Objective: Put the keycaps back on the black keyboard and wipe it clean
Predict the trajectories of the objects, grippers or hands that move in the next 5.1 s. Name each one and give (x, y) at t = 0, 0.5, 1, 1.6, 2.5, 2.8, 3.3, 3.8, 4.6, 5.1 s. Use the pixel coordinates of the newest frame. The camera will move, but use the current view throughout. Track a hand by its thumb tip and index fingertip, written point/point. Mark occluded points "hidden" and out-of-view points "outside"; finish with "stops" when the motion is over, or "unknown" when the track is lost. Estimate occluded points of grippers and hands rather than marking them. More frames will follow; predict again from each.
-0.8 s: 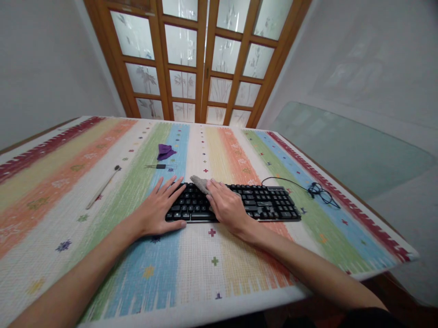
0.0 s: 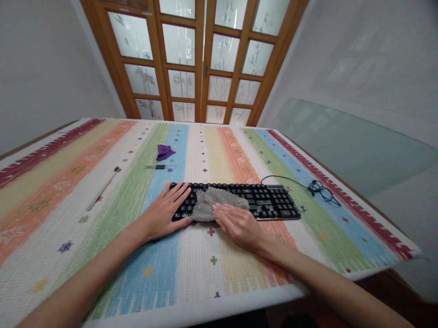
grey cleaning cloth: (218, 202) (223, 190) (225, 201) (224, 187) (236, 203) (236, 193) (243, 202) (253, 180) (245, 206) (259, 183)
left hand: (191, 219)/(193, 189) (208, 223)/(205, 182) (207, 223)/(206, 184) (202, 225)/(203, 184) (195, 227)/(196, 185) (211, 228)/(210, 184) (218, 226)/(215, 185) (219, 225)/(218, 186) (224, 222)/(222, 188) (226, 222)/(221, 188)
right hand: (219, 219)/(212, 213) (211, 213)/(208, 197) (231, 223)/(214, 216) (239, 193)/(226, 183) (247, 209)/(235, 205) (237, 201)/(225, 193) (247, 227)/(228, 216) (267, 176)/(260, 172) (250, 231)/(233, 220) (276, 178)/(267, 173)

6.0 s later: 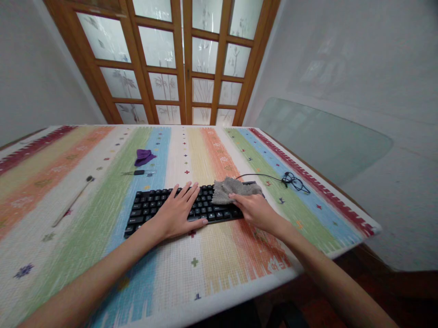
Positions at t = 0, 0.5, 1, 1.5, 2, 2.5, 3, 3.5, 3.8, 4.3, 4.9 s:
grey cleaning cloth: (235, 190) (231, 165) (239, 185) (230, 194) (201, 207) (209, 212) (226, 216) (229, 221) (255, 230) (237, 181) (256, 203)
left hand: (208, 221)/(202, 189) (207, 223)/(202, 189) (208, 223)/(202, 189) (195, 197)/(197, 186) (175, 181)/(188, 179) (191, 202)/(194, 186) (191, 202)/(194, 187) (193, 205)/(194, 187) (196, 210)/(194, 187) stops
right hand: (235, 202)/(230, 200) (238, 176)/(232, 169) (237, 199)/(228, 193) (221, 205)/(216, 201) (182, 228)/(166, 220) (213, 226)/(196, 222) (248, 220)/(227, 212) (250, 228)/(231, 217) (268, 213)/(255, 212) (249, 191)/(241, 184) (253, 218)/(243, 209)

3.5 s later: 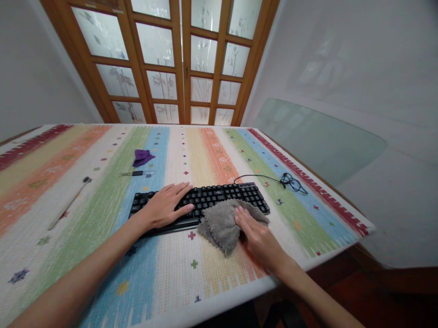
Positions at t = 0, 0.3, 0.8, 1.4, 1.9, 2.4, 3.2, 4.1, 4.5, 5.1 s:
grey cleaning cloth: (229, 222) (255, 233) (237, 183) (256, 205) (282, 190) (255, 191) (269, 190) (271, 210) (262, 192) (269, 208)
right hand: (249, 230)/(231, 218) (267, 214)/(254, 214) (248, 192)/(240, 185) (252, 219)/(242, 211) (291, 178)/(284, 181) (254, 200)/(245, 193) (276, 182)/(268, 184) (270, 219)/(260, 211) (270, 195)/(263, 196) (266, 214)/(261, 206)

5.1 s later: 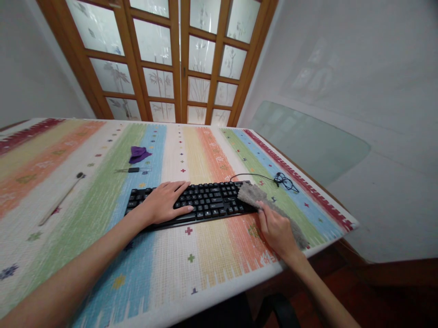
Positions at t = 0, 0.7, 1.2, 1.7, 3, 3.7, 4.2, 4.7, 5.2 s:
grey cleaning cloth: (264, 204) (246, 214) (190, 169) (160, 154) (163, 149) stops
black wired keyboard: (197, 203) (197, 203) (197, 203) (197, 203) (191, 204) (192, 203) (207, 187) (230, 175) (232, 173)
left hand: (193, 209)/(191, 185) (182, 213)/(182, 188) (158, 221)/(162, 193) (157, 222)/(160, 192) (118, 191)/(129, 182) (148, 234)/(156, 182) (162, 203)/(176, 160) (190, 178)/(207, 151) (193, 169)/(202, 147)
right hand: (261, 210)/(256, 203) (251, 204)/(243, 206) (195, 151)/(190, 153) (168, 137)/(170, 138) (233, 218)/(232, 182) (234, 222)/(222, 182) (238, 209)/(233, 177) (249, 198)/(252, 173) (247, 194)/(252, 173)

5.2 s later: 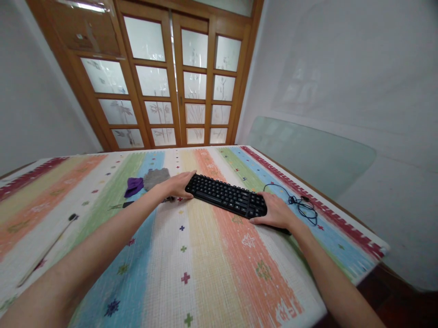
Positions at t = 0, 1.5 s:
left hand: (191, 196)/(199, 172) (169, 254)/(176, 227)
right hand: (252, 220)/(254, 194) (200, 246)/(196, 222)

